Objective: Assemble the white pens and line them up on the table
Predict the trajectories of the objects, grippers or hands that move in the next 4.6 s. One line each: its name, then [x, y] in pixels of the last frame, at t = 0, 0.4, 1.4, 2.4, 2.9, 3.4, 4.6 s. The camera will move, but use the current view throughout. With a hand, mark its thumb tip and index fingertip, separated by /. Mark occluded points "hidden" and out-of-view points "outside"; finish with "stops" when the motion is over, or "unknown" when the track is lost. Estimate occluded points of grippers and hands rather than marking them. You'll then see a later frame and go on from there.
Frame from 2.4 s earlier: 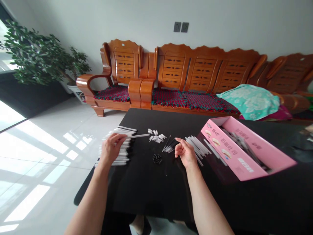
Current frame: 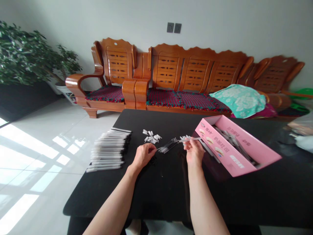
white pen: [190, 139] [189, 140] [178, 143] [171, 143] [170, 144] stops
left hand: [155, 150]/[156, 152] [156, 151]/[157, 152] [152, 152]/[154, 152] [160, 148]/[158, 148] stops
right hand: [190, 139]/[192, 138] [187, 139]/[189, 138] [180, 141]/[177, 138] [173, 142]/[174, 141] stops

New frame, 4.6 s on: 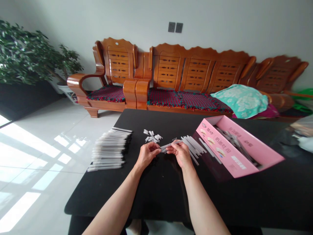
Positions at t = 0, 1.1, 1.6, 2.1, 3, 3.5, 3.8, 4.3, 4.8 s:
white pen: [169, 146] [168, 145] [168, 145] [176, 143] [173, 147] [179, 141] [171, 144] stops
left hand: [162, 149]/[160, 149] [160, 147]/[160, 153] [161, 149]/[160, 153] [152, 146]/[153, 146] [158, 155]/[158, 154] [158, 146]/[157, 145] [159, 148]/[158, 146] [161, 149]/[160, 148] [153, 149]/[154, 149]

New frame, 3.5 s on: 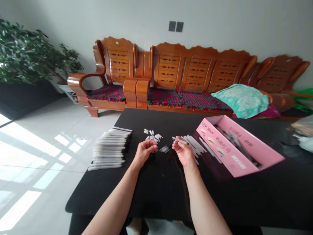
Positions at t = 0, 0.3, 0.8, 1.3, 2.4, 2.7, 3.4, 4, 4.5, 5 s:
white pen: [179, 140] [171, 143] [169, 145] [171, 144] [171, 144] [170, 145] [168, 146] [167, 148] [168, 146] [124, 139]
white pen cap: hidden hidden hidden hidden [151, 138] [152, 140] [159, 146] hidden hidden hidden
left hand: [158, 146]/[157, 145] [160, 147]/[158, 146] [161, 149]/[160, 148] [154, 148]/[155, 148] [152, 140]/[153, 140] [155, 141]/[154, 142] [160, 147]/[161, 145] [165, 149]/[166, 152] [165, 149]/[168, 151] [111, 139]/[115, 138]
right hand: [179, 143]/[178, 138] [176, 141]/[173, 141] [173, 142]/[169, 144] [176, 141]/[173, 142] [175, 141]/[172, 142] [174, 143]/[170, 143] [173, 144]/[169, 143] [173, 142]/[171, 145] [173, 141]/[171, 144] [179, 139]/[174, 139]

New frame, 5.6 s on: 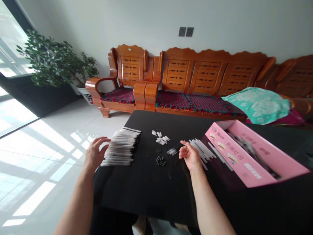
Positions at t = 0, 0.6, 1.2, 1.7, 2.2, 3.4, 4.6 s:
white pen: [131, 156] [127, 178] hidden hidden [111, 170] [116, 169] [116, 169]
white pen: hidden hidden hidden hidden [187, 152] [189, 147] [197, 145]
left hand: [109, 144]/[111, 141] [128, 166]/[129, 162] [127, 168]/[133, 167] [130, 167]/[133, 166] [133, 167]/[136, 164] [168, 152]/[168, 153] [163, 150]/[164, 151]
right hand: [187, 143]/[182, 142] [192, 141]/[189, 142] [190, 142]/[187, 142] [194, 151]/[197, 153] [188, 145]/[189, 150] [190, 143]/[191, 143] [197, 143]/[199, 144]

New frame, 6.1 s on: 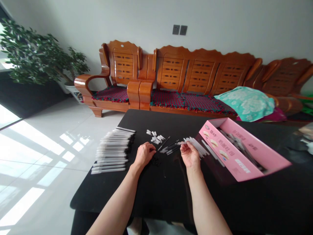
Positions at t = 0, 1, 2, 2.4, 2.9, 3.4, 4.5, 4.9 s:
white pen: [186, 143] [171, 146] [171, 146] [171, 146] [171, 146] [171, 146] [175, 146] [174, 150]
left hand: [155, 151]/[156, 151] [166, 150]/[163, 150] [162, 146]/[163, 151] [166, 150]/[162, 148] [165, 149]/[163, 146] [163, 147]/[162, 149] [156, 146]/[159, 143] [156, 148]/[160, 143]
right hand: [186, 142]/[188, 142] [175, 145]/[176, 144] [176, 144]/[178, 143] [175, 144]/[177, 144] [175, 144]/[176, 144] [175, 144]/[177, 144] [176, 144]/[175, 145] [174, 147]/[174, 137]

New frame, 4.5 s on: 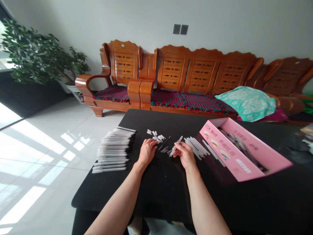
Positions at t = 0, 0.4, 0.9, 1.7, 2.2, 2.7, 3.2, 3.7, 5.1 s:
white pen: [176, 146] [174, 150] [179, 145] [174, 145] [170, 148] [170, 149] [169, 147] [140, 138] hidden
left hand: [156, 146]/[159, 143] [157, 148]/[160, 143] [157, 148]/[159, 146] [161, 148]/[162, 148] [163, 149]/[164, 149] [165, 151]/[166, 153] [164, 148]/[166, 148] [134, 142]/[135, 141] [155, 144]/[158, 144]
right hand: [176, 144]/[176, 145] [175, 146]/[174, 137] [178, 146]/[176, 142] [179, 142]/[177, 143] [177, 143]/[174, 145] [176, 144]/[174, 145] [179, 140]/[175, 142] [182, 140]/[178, 140] [193, 146]/[193, 146]

